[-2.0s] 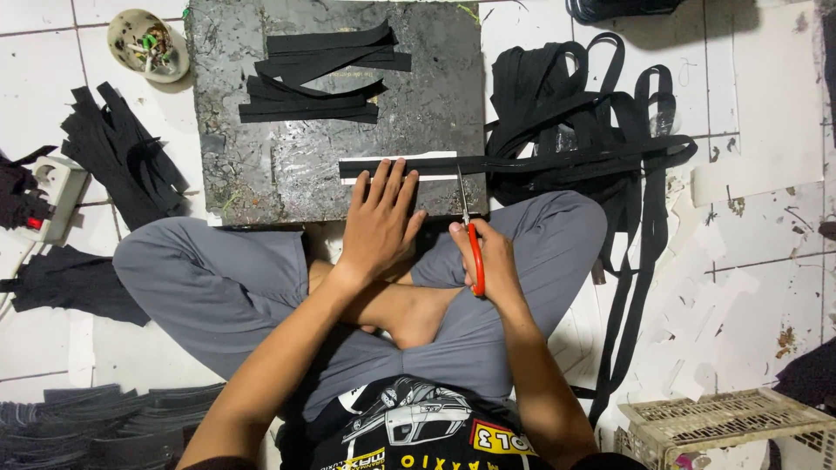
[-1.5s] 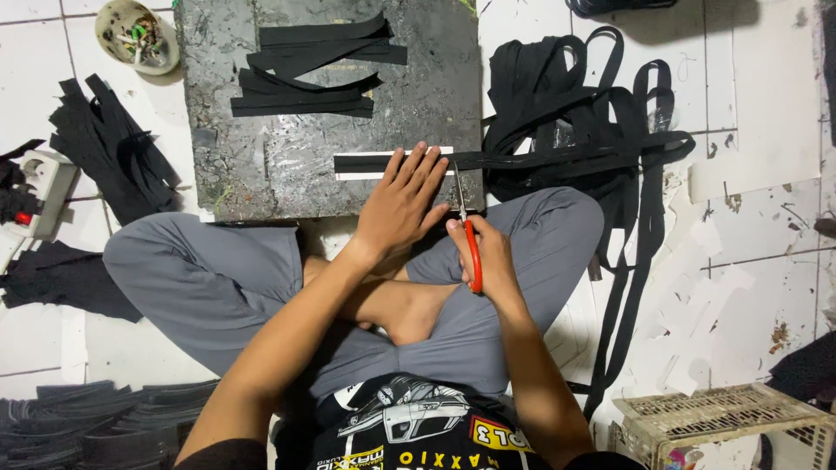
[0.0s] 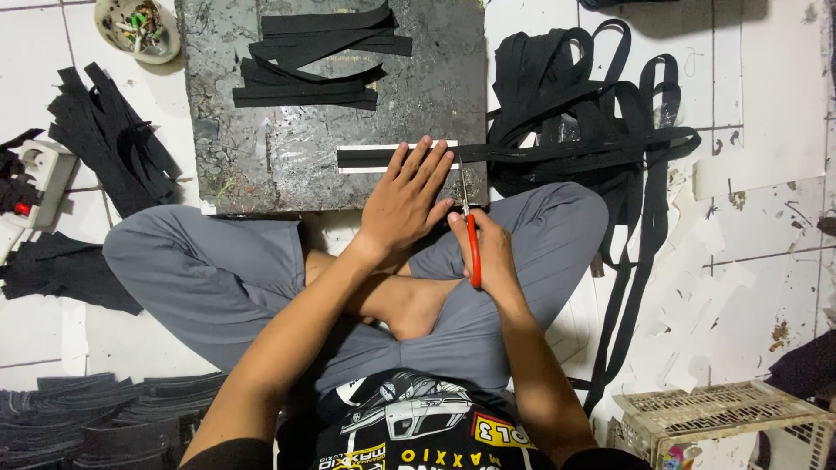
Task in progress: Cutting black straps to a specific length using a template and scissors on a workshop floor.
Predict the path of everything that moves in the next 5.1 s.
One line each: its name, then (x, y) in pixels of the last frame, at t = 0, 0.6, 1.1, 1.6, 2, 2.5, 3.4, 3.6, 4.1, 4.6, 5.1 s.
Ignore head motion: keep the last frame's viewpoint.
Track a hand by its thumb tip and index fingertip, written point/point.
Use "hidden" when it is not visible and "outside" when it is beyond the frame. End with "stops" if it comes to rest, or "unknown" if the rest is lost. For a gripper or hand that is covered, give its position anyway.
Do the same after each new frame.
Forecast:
red and yellow handled scissors: (470, 227) (424, 226) (416, 220) (415, 220) (417, 220) (415, 220) (471, 234) (479, 235) (472, 229) stops
long black strap: (575, 136) (569, 133) (559, 131) (558, 131) (561, 133) (563, 132) (569, 133) stops
left hand: (453, 200)/(453, 151) (392, 145)/(384, 156) (381, 153)/(377, 160) (384, 158)/(381, 164) (384, 157)/(384, 163) (384, 161)/(383, 165) (423, 138)/(424, 112) (448, 195)/(442, 153) (412, 199)/(408, 157) (406, 200)/(397, 158) (444, 210)/(435, 158)
right hand: (454, 217)/(455, 226) (409, 222)/(407, 223) (401, 212)/(400, 219) (400, 212)/(401, 223) (405, 211)/(404, 223) (405, 209)/(404, 227) (462, 222)/(454, 235) (468, 214)/(459, 226) (458, 219)/(455, 234) (460, 222)/(458, 235) (457, 227)/(455, 239)

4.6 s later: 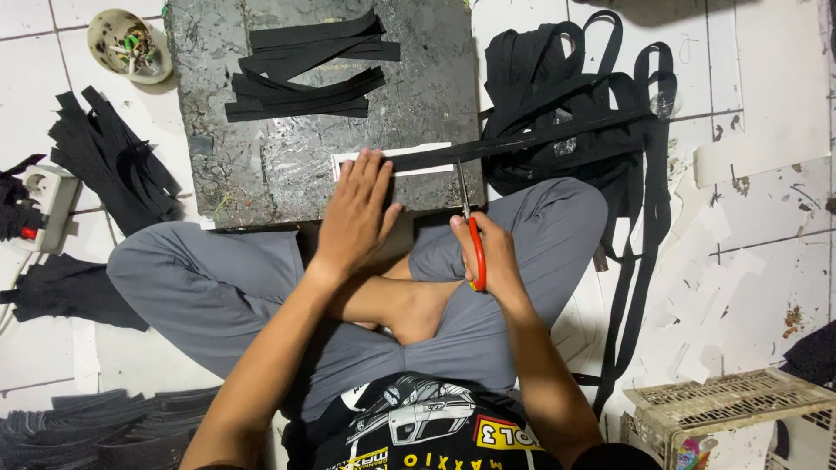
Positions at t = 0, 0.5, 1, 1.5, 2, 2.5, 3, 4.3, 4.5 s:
red and yellow handled scissors: (472, 230) (468, 234) (470, 228) (469, 228) (467, 229) (424, 237) (397, 225) (404, 226) (422, 240)
long black strap: (564, 131) (567, 130) (563, 128) (561, 128) (561, 131) (559, 127) stops
short black strap piece: hidden hidden hidden hidden hidden hidden hidden (295, 175) (358, 115)
left hand: (402, 202)/(390, 160) (441, 210)/(429, 158) (436, 208)/(437, 163) (435, 207)/(435, 162) (435, 208)/(436, 163) (389, 162)/(387, 146) (362, 163)/(360, 170) (366, 158)/(361, 168) (354, 114)/(344, 111)
right hand: (457, 221)/(456, 234) (454, 226)/(453, 238) (456, 219)/(455, 231) (455, 219)/(452, 234) (453, 219)/(453, 234) (411, 231)/(409, 230) (384, 222)/(383, 227) (392, 222)/(396, 233) (407, 235)/(416, 255)

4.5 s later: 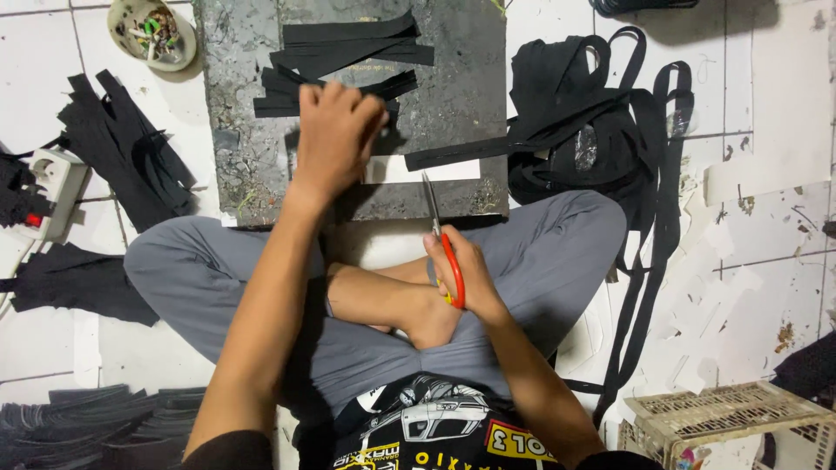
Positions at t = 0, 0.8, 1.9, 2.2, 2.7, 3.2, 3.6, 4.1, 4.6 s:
red and yellow handled scissors: (443, 243) (491, 234) (489, 237) (490, 239) (489, 235) (488, 234) (488, 235) (490, 234) (483, 229)
short black strap piece: (387, 114) (326, 95) stops
left hand: (385, 113)/(375, 110) (438, 200)/(434, 161) (474, 209)/(464, 158) (469, 211)/(463, 159) stops
right hand: (429, 238)/(436, 257) (480, 222)/(475, 239) (476, 226)/(473, 249) (476, 228)/(473, 249) (474, 225)/(472, 244) (472, 224)/(472, 242) (474, 225)/(474, 244) (474, 223)/(473, 243) (467, 219)/(468, 235)

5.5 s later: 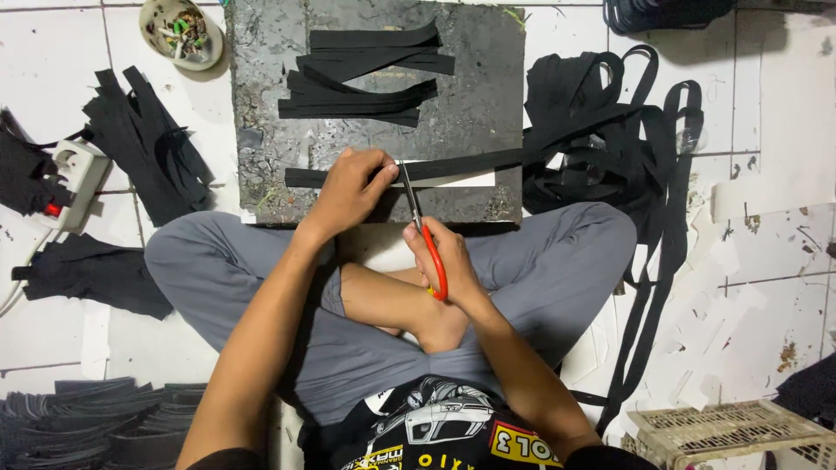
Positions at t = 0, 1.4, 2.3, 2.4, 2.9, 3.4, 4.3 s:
red and yellow handled scissors: (423, 232) (452, 244) (495, 244) (487, 248) (502, 234) (504, 234) (509, 234)
left hand: (395, 169)/(391, 177) (390, 96)/(380, 96) (452, 208)/(451, 172) (443, 210)/(439, 173) (431, 213)/(421, 175) (485, 219)/(479, 170) (483, 220)/(477, 165)
right hand: (412, 232)/(409, 238) (438, 243)/(436, 250) (482, 237)/(480, 248) (474, 241)/(472, 252) (488, 225)/(485, 239) (491, 225)/(483, 234) (495, 223)/(488, 236)

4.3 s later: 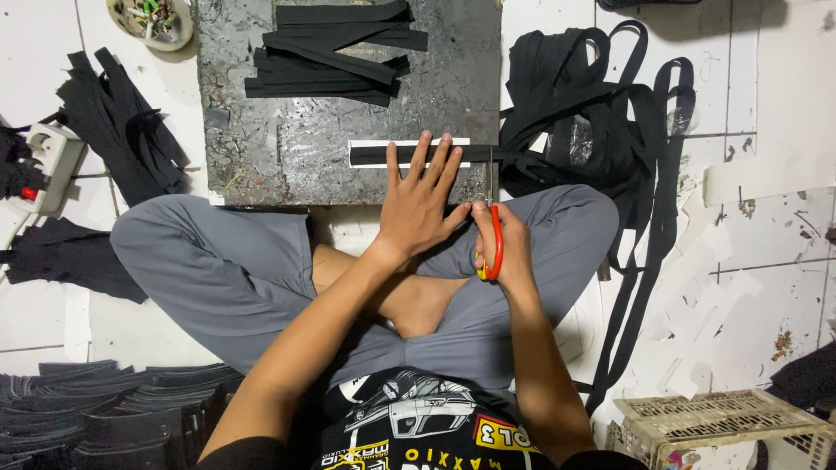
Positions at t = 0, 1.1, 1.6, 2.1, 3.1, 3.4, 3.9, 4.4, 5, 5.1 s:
red and yellow handled scissors: (494, 218) (481, 223) (480, 223) (476, 223) (425, 225) (423, 224) (421, 221) (419, 218) (437, 230) (451, 232)
short black strap piece: hidden hidden hidden hidden hidden hidden hidden hidden (328, 111) (320, 65)
left hand: (468, 204)/(460, 148) (466, 206)/(464, 147) (467, 208)/(464, 148) (467, 207)/(463, 148) (398, 157)/(392, 166) (400, 161)/(394, 163) (401, 162)/(395, 168) (401, 165)/(395, 169) (367, 109)/(363, 102) (370, 65)/(357, 63)
right hand: (479, 207)/(473, 221) (464, 213)/(464, 226) (465, 213)/(465, 222) (462, 213)/(461, 225) (412, 220)/(410, 222) (410, 215)/(407, 220) (409, 211)/(409, 224) (409, 213)/(406, 229) (425, 228)/(424, 234) (439, 229)/(436, 238)

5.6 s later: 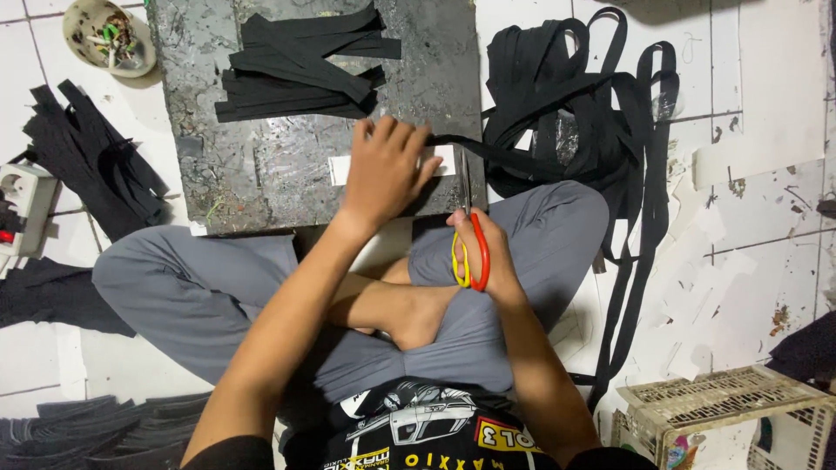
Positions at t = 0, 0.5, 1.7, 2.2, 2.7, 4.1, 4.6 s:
red and yellow handled scissors: (470, 227) (463, 235) (474, 218) (471, 220) (465, 222) (409, 228) (407, 220)
long black strap: (563, 128) (569, 129) (559, 122) (559, 122) (559, 124) (544, 125) (548, 123)
left hand: (440, 157)/(427, 131) (383, 171)/(392, 164) (448, 204)/(438, 155) (447, 204)/(438, 155) (446, 204)/(438, 157) (378, 153)/(369, 158) (373, 159)/(367, 170)
right hand: (461, 215)/(450, 225) (456, 224)/(444, 238) (458, 208)/(454, 221) (456, 214)/(452, 225) (449, 211)/(449, 231) (392, 221)/(391, 236) (393, 213)/(387, 222)

